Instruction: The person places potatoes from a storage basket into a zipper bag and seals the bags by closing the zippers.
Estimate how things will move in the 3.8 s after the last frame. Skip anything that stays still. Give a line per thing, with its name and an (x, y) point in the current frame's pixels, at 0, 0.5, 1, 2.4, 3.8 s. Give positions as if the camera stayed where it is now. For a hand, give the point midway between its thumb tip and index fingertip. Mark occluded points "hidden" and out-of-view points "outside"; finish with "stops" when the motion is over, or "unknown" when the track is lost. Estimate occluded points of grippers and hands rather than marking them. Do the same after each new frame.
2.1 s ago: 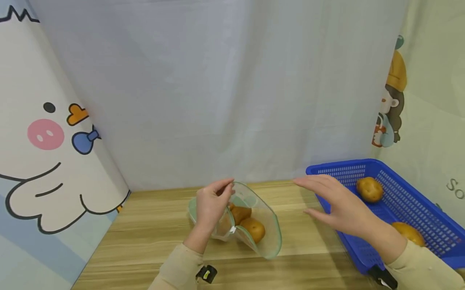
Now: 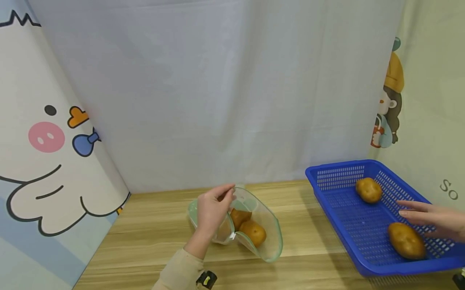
large oblong potato: (407, 241) (388, 244) (368, 248) (364, 238) (291, 216)
right hand: (385, 204) (368, 218) (351, 229) (348, 221) (282, 202)

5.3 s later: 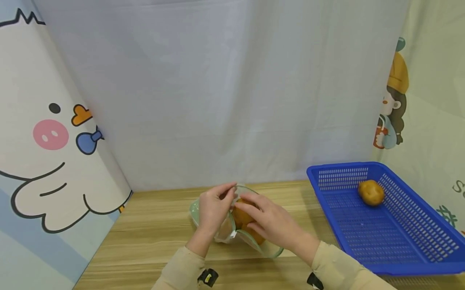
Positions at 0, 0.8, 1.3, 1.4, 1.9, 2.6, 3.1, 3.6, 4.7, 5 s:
smaller yellow-brown potato: (371, 193) (371, 193) (371, 193) (371, 193) (371, 193) (370, 193) (370, 192) (361, 193) (345, 187) (338, 180)
right hand: (238, 211) (256, 192) (300, 157) (312, 154) (341, 162) (355, 173) (356, 178) (348, 190) (331, 185) (325, 179)

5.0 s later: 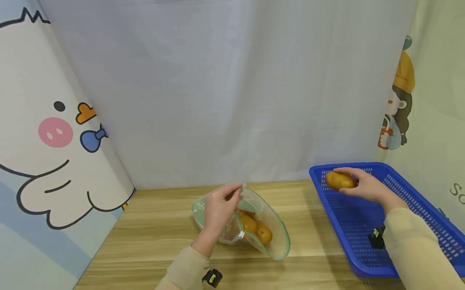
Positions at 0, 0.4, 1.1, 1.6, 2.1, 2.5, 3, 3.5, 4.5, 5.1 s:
clear zipper bag with green cartoon print: (242, 223) (242, 224) (241, 223) (239, 221) (239, 219) (238, 217) (239, 214) (239, 212) (236, 202) (258, 191)
smaller yellow-brown potato: (341, 180) (320, 176) (274, 202) (259, 211) (253, 206) (254, 206) (255, 206) (255, 206) hidden hidden
left hand: (239, 185) (240, 184) (239, 183) (236, 181) (233, 178) (234, 176) (234, 174) (235, 173) (219, 158) (201, 156)
right hand: (327, 179) (309, 176) (270, 205) (255, 214) (252, 206) (251, 206) (251, 214) (239, 214) (248, 168) (265, 137)

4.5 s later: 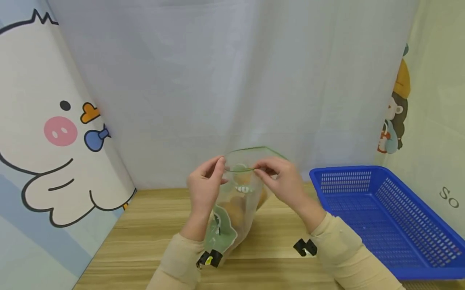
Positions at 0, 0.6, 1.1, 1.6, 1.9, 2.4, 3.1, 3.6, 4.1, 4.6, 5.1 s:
clear zipper bag with green cartoon print: (238, 201) (260, 191) (262, 191) (266, 192) (267, 194) (266, 193) (266, 195) (268, 190) (272, 192) (265, 189) (261, 202)
left hand: (222, 158) (204, 156) (208, 143) (238, 130) (270, 133) (283, 138) (279, 139) (258, 142) (224, 150) (209, 146) (199, 151)
right hand: (250, 169) (267, 138) (283, 140) (288, 138) (284, 140) (283, 141) (284, 142) (301, 136) (312, 138) (314, 138) (313, 146)

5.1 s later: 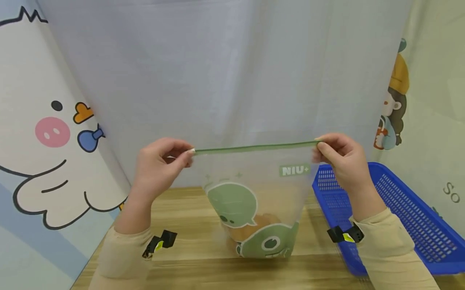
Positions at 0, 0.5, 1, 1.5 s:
clear zipper bag with green cartoon print: (256, 201) (248, 219) stops
left hand: (193, 151) (196, 159) (200, 158) (203, 169)
right hand: (308, 144) (285, 153) (276, 154) (271, 168)

